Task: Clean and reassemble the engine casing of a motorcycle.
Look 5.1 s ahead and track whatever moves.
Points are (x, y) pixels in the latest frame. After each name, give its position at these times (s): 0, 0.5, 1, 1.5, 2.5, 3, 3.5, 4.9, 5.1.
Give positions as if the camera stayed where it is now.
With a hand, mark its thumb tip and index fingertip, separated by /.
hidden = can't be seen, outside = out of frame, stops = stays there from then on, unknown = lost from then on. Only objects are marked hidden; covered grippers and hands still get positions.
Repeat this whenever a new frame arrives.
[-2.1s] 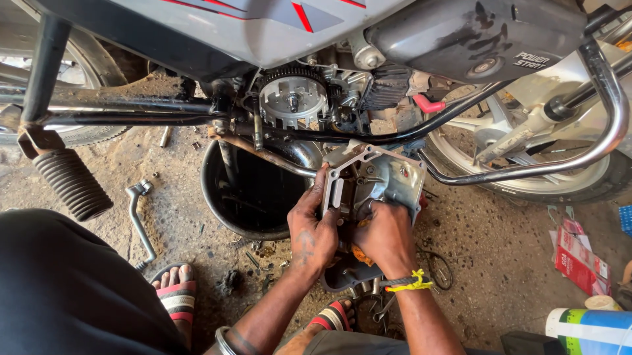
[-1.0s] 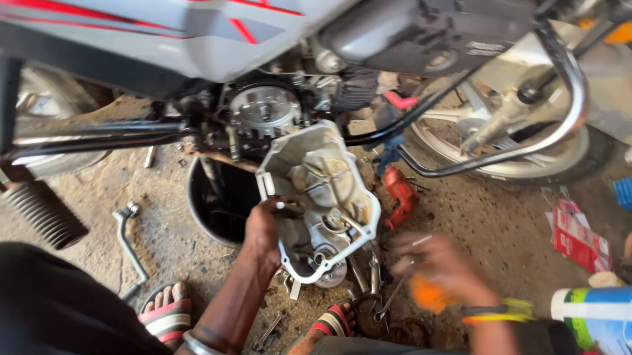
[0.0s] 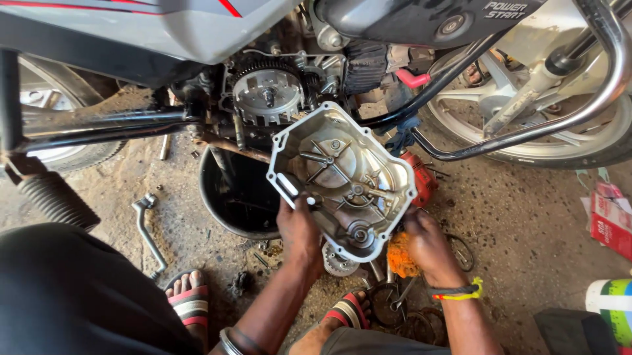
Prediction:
silver engine casing cover: (342, 181) (347, 182) (354, 161) (356, 163) (354, 171) (346, 176) (345, 171) (339, 160) (340, 159)
orange rag: (401, 256) (412, 253) (417, 236) (449, 224) (526, 196) (514, 199) (513, 195) (373, 283) (291, 320)
left hand: (302, 194)/(307, 188) (317, 191)/(323, 198) (371, 190)/(366, 174) (383, 166)/(376, 163) (383, 169)/(372, 167) (360, 173)/(356, 173) (363, 169)/(361, 165) (352, 155)/(361, 151) (356, 161)/(355, 150)
right hand: (404, 212)/(395, 215) (401, 194)/(402, 197) (404, 190)/(411, 192) (399, 190)/(402, 182) (405, 189)/(421, 171) (401, 194)/(420, 169) (406, 188)/(431, 173) (356, 269)/(352, 268) (272, 309)/(285, 317)

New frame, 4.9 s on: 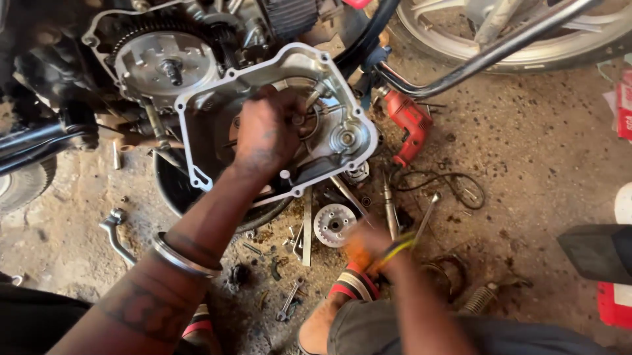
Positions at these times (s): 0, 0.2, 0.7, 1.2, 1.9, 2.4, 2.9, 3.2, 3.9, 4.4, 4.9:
silver engine casing cover: (276, 126) (280, 125) (282, 119) (304, 118) (296, 119) (289, 128) (288, 128) (290, 130) (300, 131) stops
orange rag: (357, 253) (283, 303) (241, 315) stops
short hacksaw blade: hidden hidden hidden hidden (346, 226) (326, 130) (324, 117) (320, 125) hidden hidden hidden
left hand: (293, 115)/(300, 108) (301, 122)/(294, 109) (300, 121)/(289, 110) (307, 123)/(299, 100) (311, 105)/(308, 87) (307, 119)/(306, 104) (303, 119)/(299, 104) (302, 120)/(301, 104) (300, 120)/(307, 87) (307, 122)/(312, 100) (309, 121)/(320, 96)
right hand: (348, 233)/(346, 231) (273, 289)/(290, 293) (251, 229)/(249, 232) (261, 224)/(258, 224) (342, 200)/(342, 202) (338, 138)/(331, 118) (336, 130)/(342, 120) (337, 136)/(338, 126) (333, 100)/(334, 102) (337, 111)/(330, 105) (342, 112)/(339, 107)

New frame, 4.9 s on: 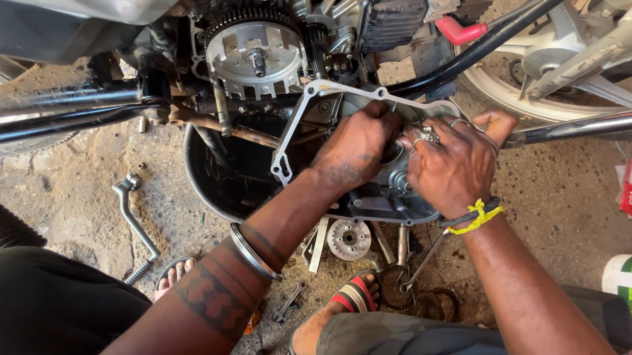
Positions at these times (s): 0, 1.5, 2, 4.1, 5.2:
silver engine casing cover: (369, 153) (376, 153) (387, 159) hidden (363, 166)
short hacksaw blade: hidden (400, 155) hidden hidden (282, 286)
left hand: (380, 146)/(400, 126) (385, 147)/(405, 123) (424, 162)/(427, 124) (367, 145)/(359, 139) (383, 170)/(407, 144)
right hand: (418, 147)/(418, 142) (411, 143)/(415, 144) (345, 269)/(345, 262) unknown

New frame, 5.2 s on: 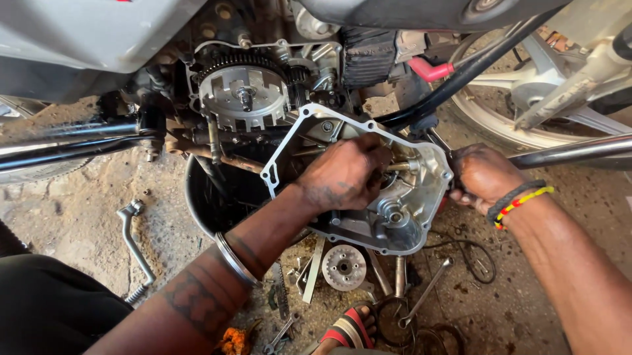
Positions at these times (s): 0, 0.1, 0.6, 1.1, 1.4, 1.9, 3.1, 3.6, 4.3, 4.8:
silver engine casing cover: (357, 179) (358, 180) (358, 177) (360, 175) (358, 171) (361, 169) (346, 181) (348, 163) (281, 231) (242, 210)
metal clutch lever shaft: (444, 150) (445, 151) (447, 149) hidden hidden hidden hidden hidden (391, 274) (373, 248)
left hand: (373, 181)/(394, 157) (373, 185)/(391, 160) (379, 189)/(387, 157) (382, 180)/(376, 159) (384, 160)/(376, 160) (387, 148)/(381, 154) (284, 273)/(285, 274) (304, 308)/(297, 274) (238, 250)/(257, 239) (188, 239)/(206, 220)
right hand: (449, 166)/(440, 175) (449, 173)/(438, 176) (456, 170)/(439, 175) (438, 166)/(428, 176) (431, 155)/(428, 175) (411, 165)/(412, 165) (425, 185)/(412, 174) (412, 170)/(401, 160) (395, 251)/(381, 250) (356, 254)/(345, 238)

